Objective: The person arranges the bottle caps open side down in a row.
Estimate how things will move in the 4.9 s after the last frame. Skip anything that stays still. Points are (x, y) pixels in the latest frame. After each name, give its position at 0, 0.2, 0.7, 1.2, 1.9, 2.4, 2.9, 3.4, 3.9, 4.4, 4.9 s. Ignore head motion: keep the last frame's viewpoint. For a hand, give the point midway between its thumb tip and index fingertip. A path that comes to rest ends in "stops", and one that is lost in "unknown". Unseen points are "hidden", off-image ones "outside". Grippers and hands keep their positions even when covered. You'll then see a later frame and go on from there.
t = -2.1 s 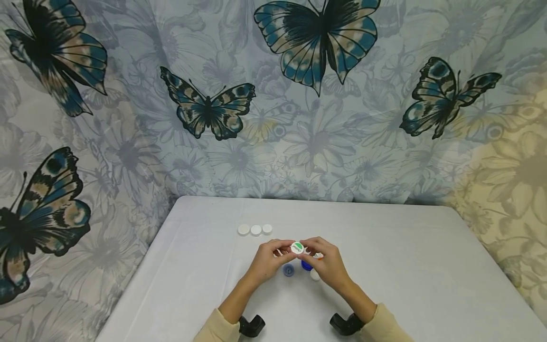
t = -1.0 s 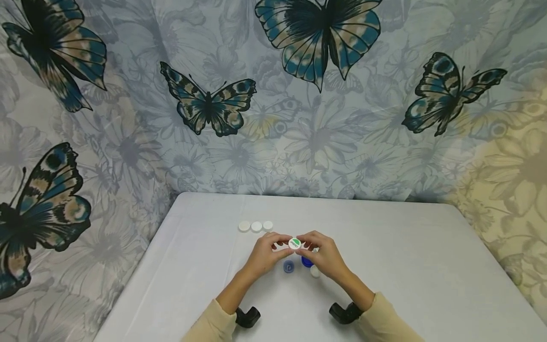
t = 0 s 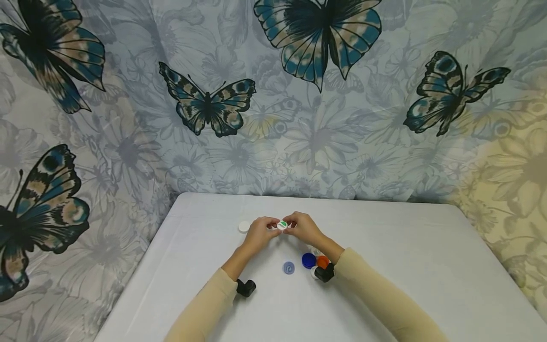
pale blue bottle cap with logo: (289, 268) (289, 268) (289, 268) (289, 268) (289, 268) (289, 268) (289, 268) (290, 268) (289, 268) (289, 264) (295, 254)
left hand: (288, 227) (286, 226) (286, 226) (286, 229) (289, 240) (293, 263) (295, 270) (296, 271) (296, 270) (295, 267) (301, 254)
right hand: (291, 227) (287, 226) (287, 227) (288, 228) (303, 236) (302, 266) (299, 271) (299, 272) (298, 272) (299, 269) (304, 256)

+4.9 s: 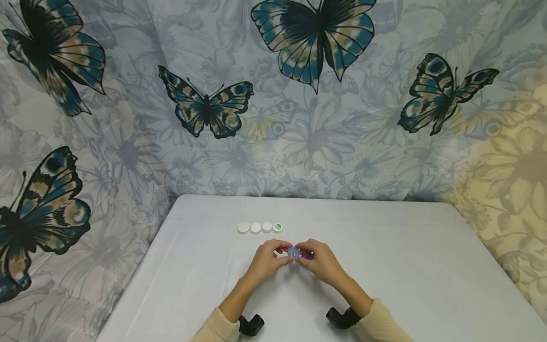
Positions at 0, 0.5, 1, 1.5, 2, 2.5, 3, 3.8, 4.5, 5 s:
pale blue bottle cap with logo: (294, 253) (296, 250) (294, 248) (294, 246) (295, 246) (295, 250) (296, 249) (295, 247) (293, 235) (291, 226)
left hand: (300, 253) (303, 250) (301, 249) (300, 246) (301, 247) (300, 246) (301, 250) (301, 249) (299, 236) (296, 227)
right hand: (303, 255) (307, 253) (306, 252) (306, 250) (307, 249) (305, 253) (304, 251) (304, 250) (302, 237) (299, 228)

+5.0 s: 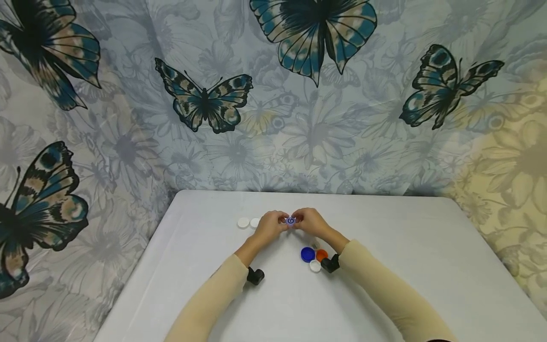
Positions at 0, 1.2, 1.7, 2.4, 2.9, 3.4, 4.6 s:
left hand: (296, 223) (300, 232) (310, 254) (309, 259) (308, 257) (306, 251) (307, 246)
right hand: (299, 224) (310, 230) (317, 256) (316, 260) (313, 258) (311, 251) (316, 249)

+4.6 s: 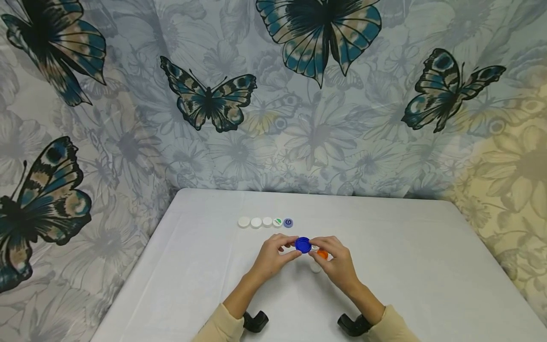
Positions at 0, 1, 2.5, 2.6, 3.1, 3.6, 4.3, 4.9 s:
large dark blue bottle cap: (303, 245) (302, 242) (301, 244) (301, 244) (303, 230) (301, 220) stops
left hand: (308, 246) (305, 242) (306, 247) (307, 245) (307, 233) (307, 223) (308, 226) (319, 245)
right hand: (317, 249) (317, 245) (311, 249) (311, 248) (312, 233) (311, 223) (315, 225) (328, 243)

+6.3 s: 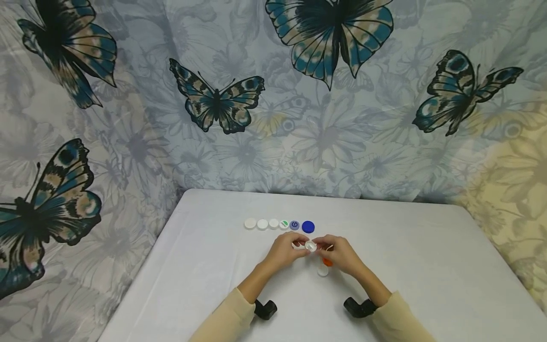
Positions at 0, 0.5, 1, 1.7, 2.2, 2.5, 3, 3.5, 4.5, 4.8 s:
white bottle cap with gray print: (311, 246) (308, 247) (307, 246) (309, 243) (313, 242) (313, 242) (312, 245) (314, 247) (317, 239) (319, 233)
left hand: (317, 247) (315, 249) (313, 248) (315, 244) (318, 243) (318, 244) (317, 243) (320, 249) (324, 242) (326, 236)
right hand: (322, 248) (318, 251) (318, 249) (322, 248) (325, 246) (324, 246) (323, 248) (323, 252) (326, 243) (327, 236)

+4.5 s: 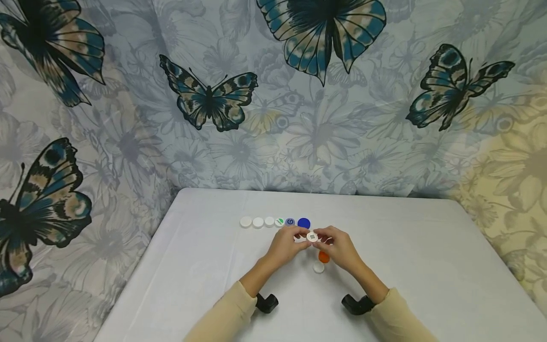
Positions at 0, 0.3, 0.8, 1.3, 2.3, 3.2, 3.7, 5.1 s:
white bottle cap with gray print: (312, 237) (314, 230) (315, 222) stops
orange bottle cap: (324, 256) (324, 256) (324, 256) (324, 256) (324, 256) (324, 249) (314, 252) (306, 249)
left hand: (319, 239) (321, 233) (323, 224) (322, 223) (328, 258) (330, 250) (321, 253) (312, 247)
right hand: (321, 240) (323, 233) (324, 224) (326, 223) (333, 259) (333, 250) (323, 253) (318, 254)

